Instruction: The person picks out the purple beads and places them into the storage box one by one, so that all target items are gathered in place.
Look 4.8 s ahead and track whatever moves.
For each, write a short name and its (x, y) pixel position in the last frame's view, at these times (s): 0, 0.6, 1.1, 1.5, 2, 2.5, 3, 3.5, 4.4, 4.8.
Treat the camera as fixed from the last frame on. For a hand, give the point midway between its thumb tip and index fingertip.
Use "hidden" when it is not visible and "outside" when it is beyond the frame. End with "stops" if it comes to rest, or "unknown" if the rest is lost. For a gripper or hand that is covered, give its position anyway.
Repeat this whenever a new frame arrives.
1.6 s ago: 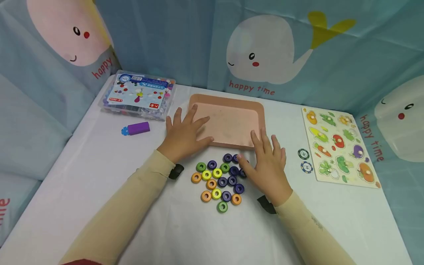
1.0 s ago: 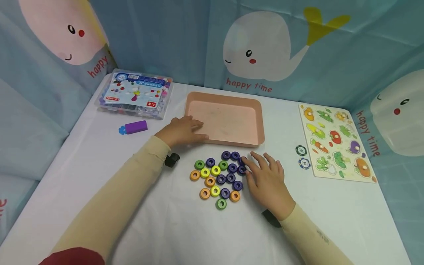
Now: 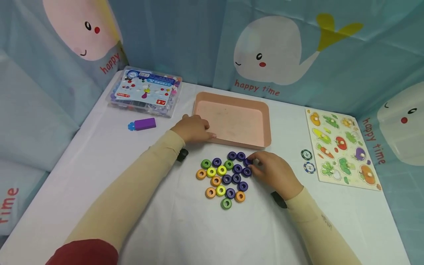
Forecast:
purple ring bead: (248, 162) (251, 139) (242, 113) stops
purple ring bead: (241, 156) (241, 156) (241, 156) (241, 156) (241, 156) (241, 156) (240, 156) (245, 121) (242, 116) (243, 116)
right hand: (246, 164) (248, 141) (239, 112) (238, 111) (240, 119) (240, 156) (236, 158) (242, 123) (240, 109) (242, 163)

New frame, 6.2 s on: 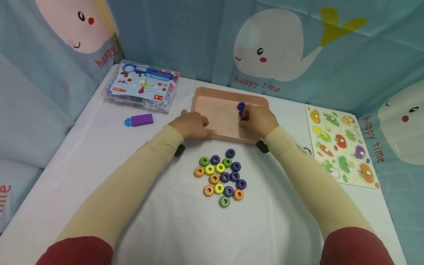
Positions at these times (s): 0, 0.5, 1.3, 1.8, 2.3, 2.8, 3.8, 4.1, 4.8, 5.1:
purple ring bead: (230, 153) (230, 153) (230, 153) (246, 128) (244, 128) (245, 125) stops
purple ring bead: (236, 166) (236, 166) (236, 166) (236, 166) (236, 166) (234, 167) (247, 133) stops
right hand: (239, 121) (234, 146) (229, 157) (244, 131) (245, 125) (233, 168) (243, 135) (244, 136) (242, 150) (241, 183)

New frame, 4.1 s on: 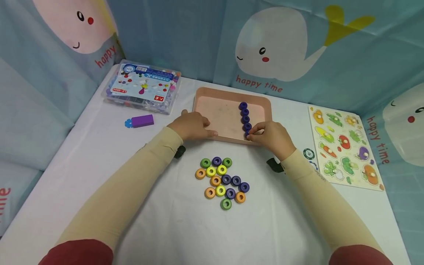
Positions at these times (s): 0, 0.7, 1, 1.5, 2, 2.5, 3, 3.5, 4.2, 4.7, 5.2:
purple ring bead: (244, 187) (244, 187) (244, 187) (243, 187) (250, 121) (235, 101) stops
purple ring bead: (217, 161) (217, 161) (217, 161) (217, 161) (217, 161) (217, 161) (217, 161) (217, 161) (214, 160) (222, 146) (235, 106)
right hand: (245, 137) (245, 152) (243, 185) (240, 191) (245, 125) (231, 101) (232, 104) (222, 146) (211, 163) (220, 147) (233, 107)

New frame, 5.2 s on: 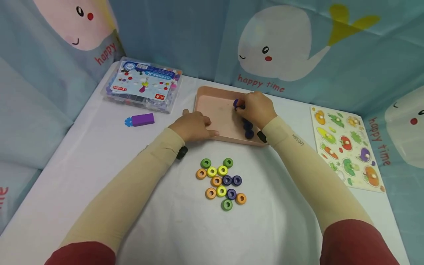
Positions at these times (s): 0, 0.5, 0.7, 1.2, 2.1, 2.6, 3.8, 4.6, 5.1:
purple ring bead: (237, 180) (237, 180) (237, 180) (236, 180) (251, 122) (239, 115) stops
purple ring bead: (227, 180) (227, 180) (227, 180) (227, 180) (227, 180) (227, 180) (226, 180) (239, 122) (238, 124)
right hand: (234, 107) (237, 107) (236, 123) (234, 183) (246, 128) (237, 115) (224, 187) (237, 124) (235, 125)

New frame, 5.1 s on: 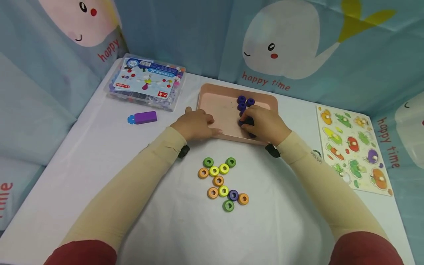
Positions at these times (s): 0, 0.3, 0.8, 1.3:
purple ring bead: (233, 195) (233, 195) (233, 195) (236, 186)
right hand: (239, 124) (241, 128) (233, 199) (234, 189)

